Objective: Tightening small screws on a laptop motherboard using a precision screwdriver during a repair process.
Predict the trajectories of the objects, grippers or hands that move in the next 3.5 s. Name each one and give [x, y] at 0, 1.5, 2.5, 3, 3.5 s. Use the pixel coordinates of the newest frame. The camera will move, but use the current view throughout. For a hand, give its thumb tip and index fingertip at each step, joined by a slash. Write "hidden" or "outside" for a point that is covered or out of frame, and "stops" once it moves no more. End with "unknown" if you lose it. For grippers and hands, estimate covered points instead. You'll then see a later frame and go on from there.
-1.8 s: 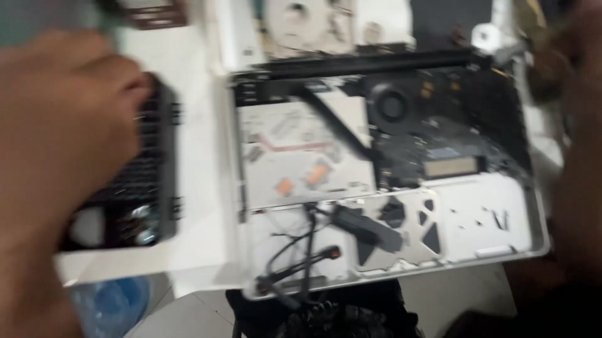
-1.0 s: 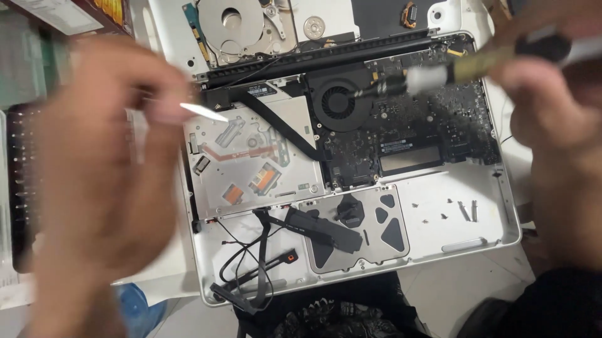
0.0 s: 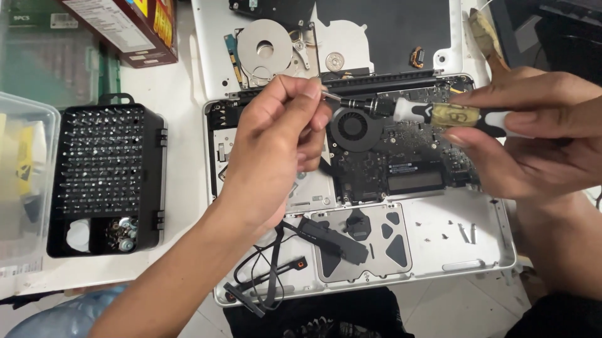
precision screwdriver with black, white and yellow handle: [451, 115] [490, 89] [405, 183] [403, 186] [389, 185]
small metal screwdriver bit: [331, 96] [370, 131] hidden hidden hidden
left hand: [316, 92]/[320, 108] [357, 161]/[348, 135] [337, 190]/[334, 172] stops
right hand: [446, 125]/[514, 120] [523, 81]/[491, 76] [418, 189]/[425, 148] [411, 196]/[422, 159] [379, 179]/[390, 159]

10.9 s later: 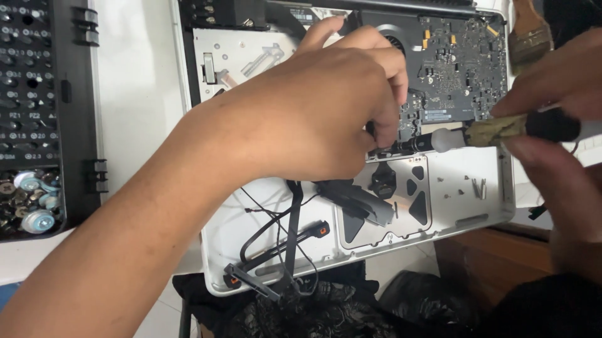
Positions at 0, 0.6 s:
precision screwdriver with black, white and yellow handle: [494, 131] [538, 55]
small metal screwdriver bit: [379, 153] [431, 138]
left hand: [336, 144]/[360, 171] [414, 146]/[410, 151]
right hand: [513, 126]/[494, 103] [578, 33]/[556, 19]

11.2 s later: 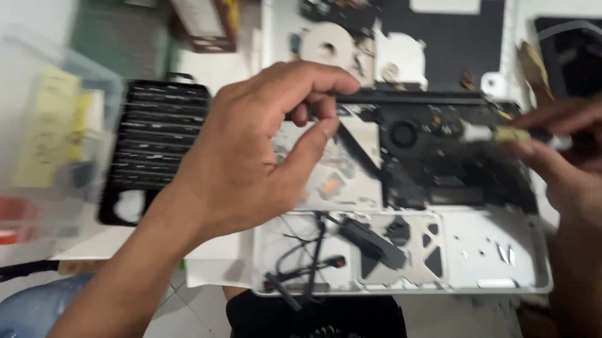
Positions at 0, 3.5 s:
precision screwdriver with black, white and yellow handle: [506, 135] [460, 132]
left hand: [328, 124]/[353, 92] [350, 185]/[363, 186]
right hand: [506, 144]/[557, 131] [432, 213]/[409, 205]

